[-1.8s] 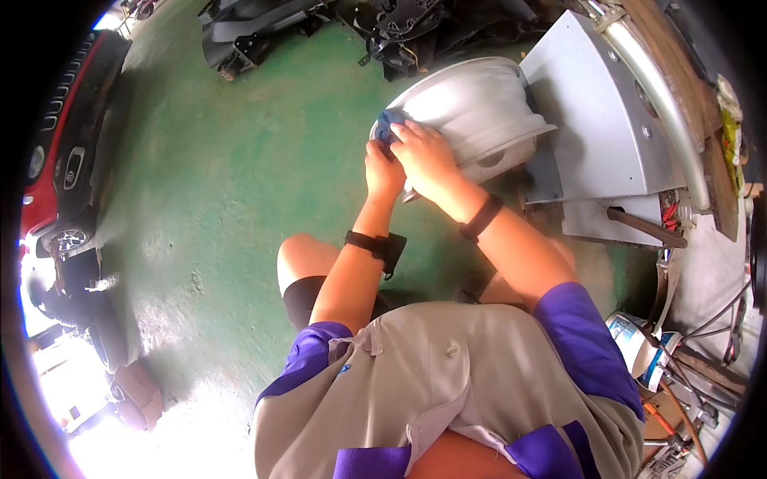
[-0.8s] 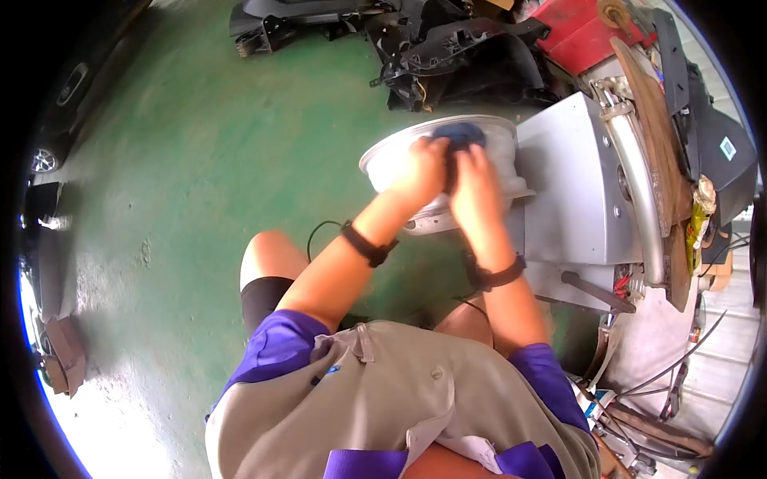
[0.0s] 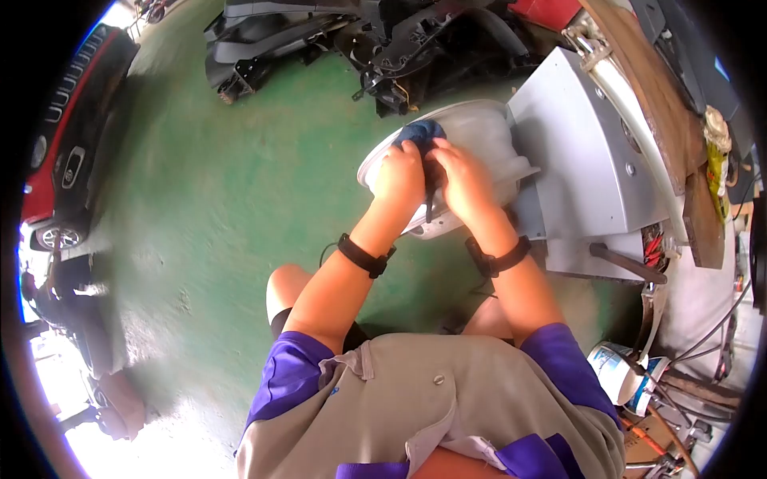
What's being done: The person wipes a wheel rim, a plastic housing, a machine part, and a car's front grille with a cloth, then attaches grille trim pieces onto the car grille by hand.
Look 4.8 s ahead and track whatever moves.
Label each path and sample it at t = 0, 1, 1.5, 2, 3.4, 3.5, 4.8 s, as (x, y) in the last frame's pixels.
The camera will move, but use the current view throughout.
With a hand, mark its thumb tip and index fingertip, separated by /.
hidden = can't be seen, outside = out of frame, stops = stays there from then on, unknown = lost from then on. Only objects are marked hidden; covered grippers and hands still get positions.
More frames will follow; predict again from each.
blue and grey cloth: (421, 140) (485, 133) (414, 212) (438, 160) (315, 194) (324, 194) (404, 164)
left hand: (415, 173)/(403, 151) (457, 132)/(459, 97) (383, 236)/(378, 198) (393, 167)/(386, 137) (331, 196)/(344, 189) (326, 186)/(344, 184) (400, 203)/(391, 173)
right hand: (449, 167)/(434, 157) (526, 139)/(523, 122) (444, 311)/(413, 286) (495, 170)/(485, 146) (351, 172)/(356, 167) (357, 160)/(358, 156) (415, 170)/(405, 146)

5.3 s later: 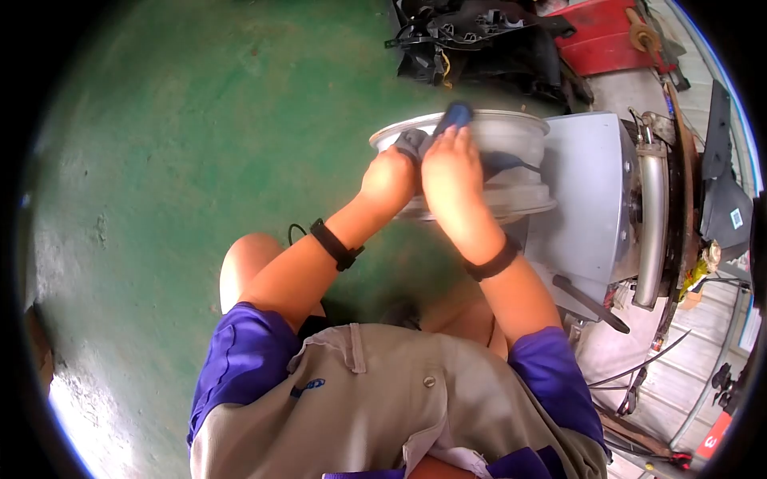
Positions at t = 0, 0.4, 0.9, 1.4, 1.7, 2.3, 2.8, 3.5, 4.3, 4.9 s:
blue and grey cloth: (434, 135) (401, 140) (460, 140) (406, 155) (402, 150) (441, 142) (445, 137) (401, 152) (384, 180) (450, 178)
left hand: (415, 166)/(412, 154) (397, 160)/(385, 144) (452, 178)/(441, 142) (385, 163)/(375, 157) (379, 141)/(391, 143) (446, 154)/(429, 152) (439, 158)/(422, 139) (397, 144)/(387, 138) (389, 172)/(398, 181) (439, 184)/(413, 183)
right hand: (438, 156)/(448, 134) (412, 164)/(410, 151) (482, 163)/(494, 132) (422, 185)/(409, 152) (401, 185)/(401, 152) (457, 166)/(466, 149) (465, 158)/(465, 130) (419, 159)/(414, 150) (387, 175)/(375, 165) (478, 147)/(470, 129)

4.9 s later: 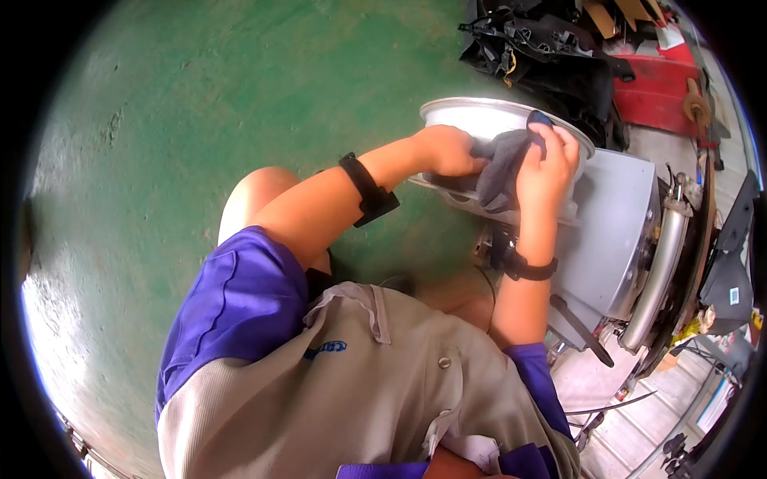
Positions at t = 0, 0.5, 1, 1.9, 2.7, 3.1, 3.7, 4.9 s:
blue and grey cloth: (501, 164) (510, 168) (482, 144) (497, 146) (529, 153) (496, 146) (548, 164) (523, 142)
left hand: (488, 166)/(460, 158) (503, 167)/(494, 158) (456, 155)/(447, 150) (459, 157)/(458, 136) (513, 181)/(522, 140) (480, 164)/(477, 142) (527, 187)/(538, 162) (493, 181)/(485, 144)
right hand: (537, 144)/(536, 125) (493, 184)/(527, 145) (497, 158)/(499, 143) (488, 166)/(492, 163) (542, 173)/(556, 173) (509, 166)/(520, 145) (569, 189)/(574, 163) (519, 159)/(522, 155)

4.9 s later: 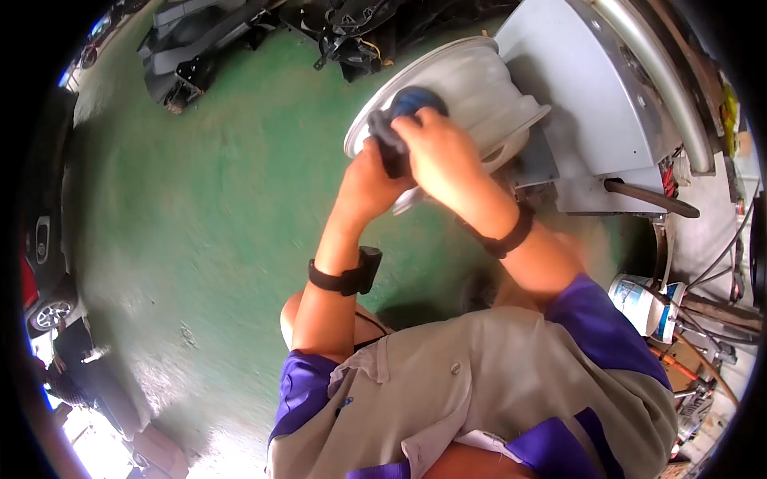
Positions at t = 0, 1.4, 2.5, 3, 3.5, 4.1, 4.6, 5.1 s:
blue and grey cloth: (401, 122) (357, 126) (410, 124) (648, 163) hidden hidden hidden hidden
left hand: (417, 175)/(385, 155) (360, 143)/(339, 115) (445, 174)/(377, 127) (548, 24)/(533, 40) unknown
right hand: (409, 140)/(409, 134) (382, 138)/(396, 114) (450, 156)/(424, 88) (694, 108)/(670, 82) unknown

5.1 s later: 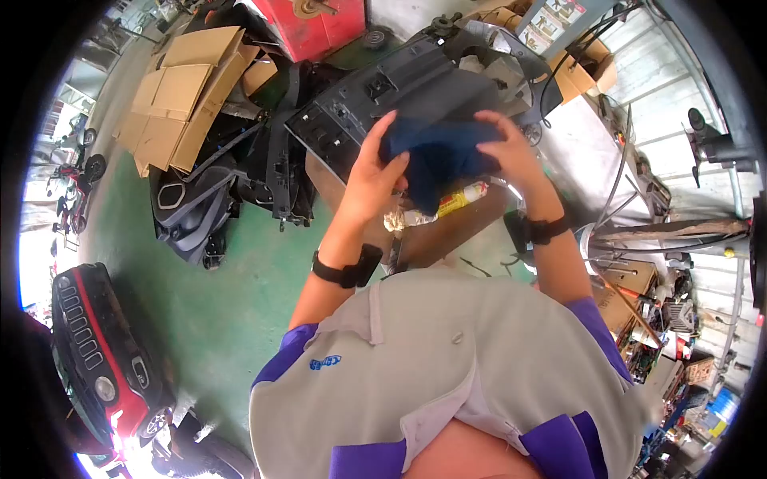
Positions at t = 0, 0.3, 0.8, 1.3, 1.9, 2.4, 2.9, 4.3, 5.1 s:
blue and grey cloth: (439, 156) (430, 125) (454, 126) (439, 134) (444, 86) (397, 111) (438, 105) (445, 103) (471, 149)
left hand: (408, 159)/(395, 120) (423, 141)/(406, 128) (453, 127)/(442, 121) (433, 131)/(417, 135) (469, 98)/(453, 83) (411, 125)/(401, 118) (462, 133)/(447, 109) (462, 135)/(448, 109) (470, 168)/(469, 161)
right hand: (481, 148)/(477, 116) (454, 124)/(449, 100) (459, 120)/(452, 103) (450, 117)/(444, 102) (469, 71)/(456, 63) (418, 100)/(397, 87) (455, 103)/(446, 76) (473, 111)/(457, 88) (484, 154)/(487, 141)

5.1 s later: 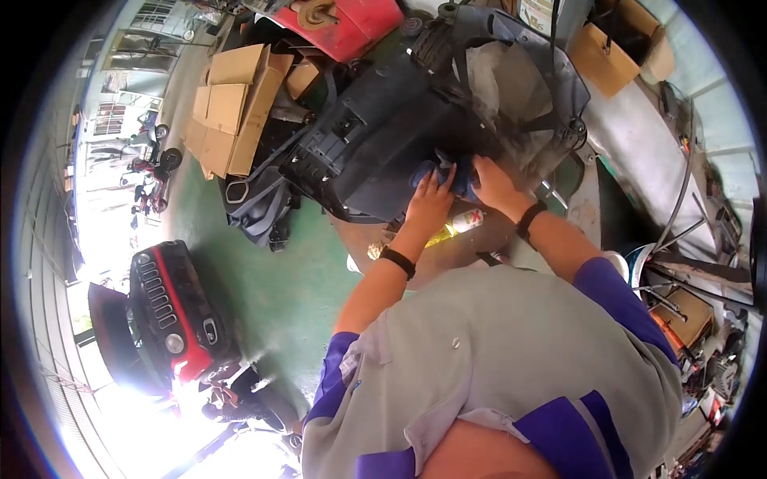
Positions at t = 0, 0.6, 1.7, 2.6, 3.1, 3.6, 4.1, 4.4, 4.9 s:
blue and grey cloth: (451, 178) (456, 167) (398, 213) (598, 313) (660, 318) (691, 327) (715, 319) (734, 306) hidden
left hand: (445, 203)/(447, 193) (455, 192)/(457, 180) (363, 237)/(340, 204) (538, 286)/(527, 278) (605, 298)/(602, 281) (710, 368)/(714, 355) (730, 302)/(719, 300) (744, 281)/(737, 273) unknown
right hand: (472, 181)/(473, 166) (477, 167)/(482, 145) (442, 195)/(447, 169) (652, 338)/(676, 316) (704, 344)/(721, 329) (701, 302)/(708, 289) (740, 323)/(736, 316) unknown

